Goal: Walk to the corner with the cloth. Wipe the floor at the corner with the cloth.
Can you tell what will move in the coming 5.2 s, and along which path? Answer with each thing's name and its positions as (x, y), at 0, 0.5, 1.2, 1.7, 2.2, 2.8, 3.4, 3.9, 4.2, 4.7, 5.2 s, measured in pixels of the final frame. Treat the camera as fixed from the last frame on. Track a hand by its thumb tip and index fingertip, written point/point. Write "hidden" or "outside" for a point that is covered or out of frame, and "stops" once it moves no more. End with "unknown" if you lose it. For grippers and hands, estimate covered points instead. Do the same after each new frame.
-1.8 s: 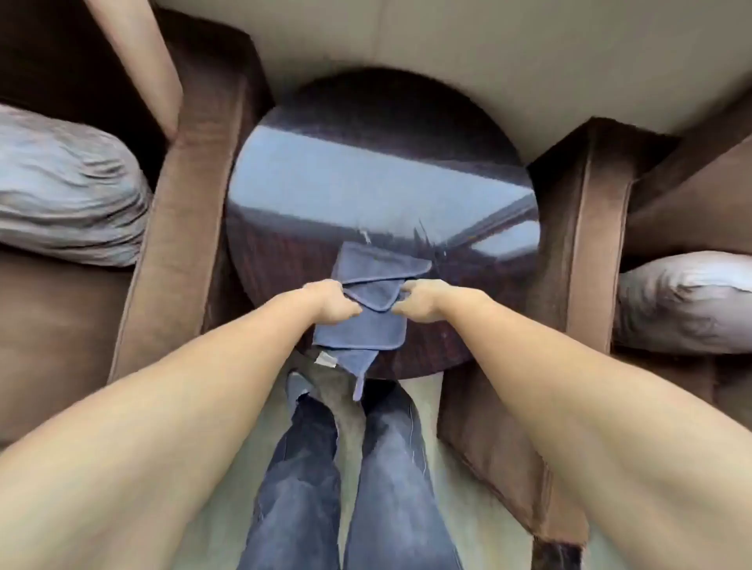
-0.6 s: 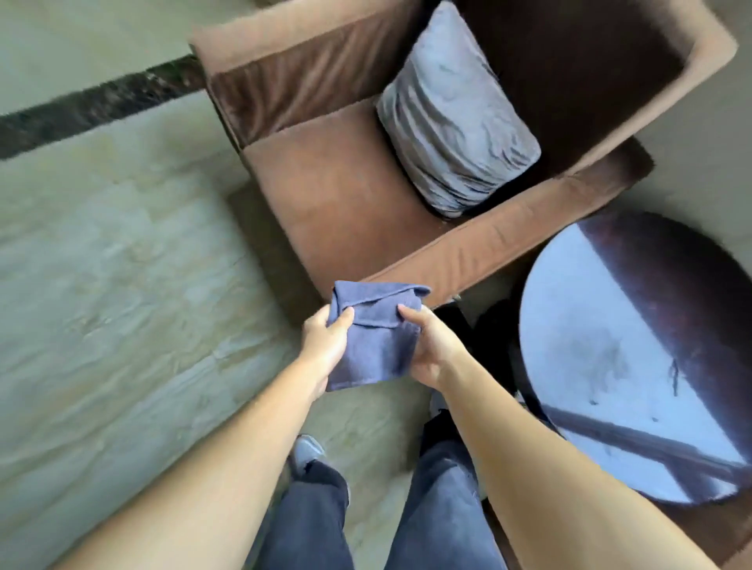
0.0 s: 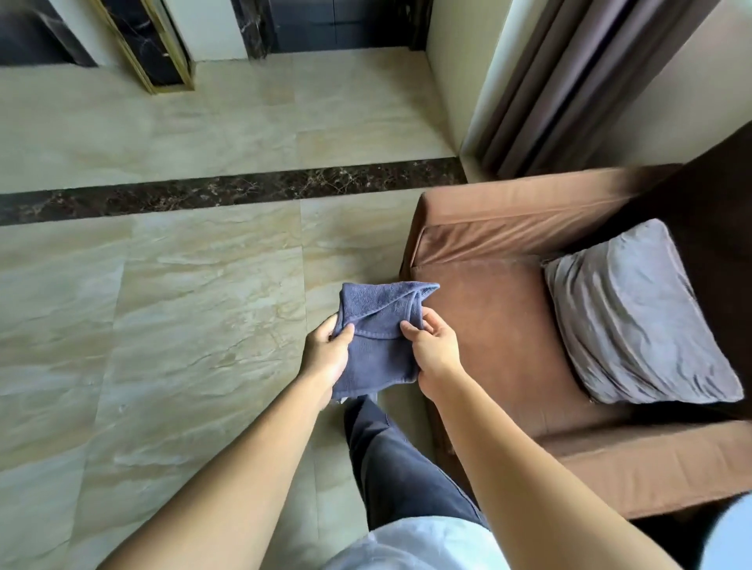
blue-grey folded cloth: (378, 336) (382, 117) (451, 32) (449, 136) (445, 163) (473, 172) (438, 165) (438, 133) (437, 150) (423, 95) (422, 79)
left hand: (354, 325)/(362, 318) (364, 111)/(369, 103) (439, 29)/(440, 36) (441, 131)/(444, 132) (433, 153)/(434, 148) (436, 153)/(438, 144) (430, 149)/(430, 143) (421, 139)/(422, 136) (418, 126)/(420, 126) (407, 86)/(401, 76) (406, 74)/(400, 67)
right hand: (400, 329)/(396, 313) (400, 114)/(398, 98) (464, 26)/(463, 18) (458, 134)/(458, 136) (435, 164)/(439, 157) (478, 165)/(483, 169) (427, 163)/(434, 157) (429, 135)/(431, 128) (426, 151)/(427, 150) (409, 99)/(415, 90) (412, 86)/(414, 77)

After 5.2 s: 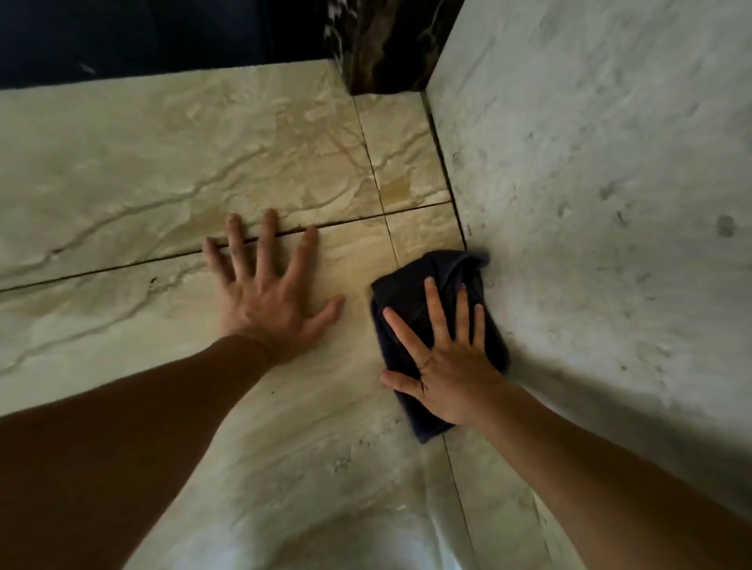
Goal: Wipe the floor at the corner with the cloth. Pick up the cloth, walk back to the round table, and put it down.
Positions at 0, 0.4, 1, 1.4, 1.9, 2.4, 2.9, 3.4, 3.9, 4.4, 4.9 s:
blue-grey folded cloth: (437, 335) (393, 164) (411, 339) (350, 146) outside outside (313, 274) (308, 275) hidden hidden hidden
left hand: (346, 291)/(310, 222) (342, 293)/(309, 236) (263, 233)/(226, 165) (211, 173)/(168, 113) (156, 123)/(105, 96) (158, 125)/(102, 92) (159, 128)/(96, 90) (155, 170)/(91, 126) unknown
right hand: (383, 372)/(389, 305) (341, 186)/(346, 129) (349, 383)/(357, 319) (289, 162)/(300, 109) outside (147, 2)/outside (272, 326)/(251, 292) (275, 312)/(264, 265) unknown

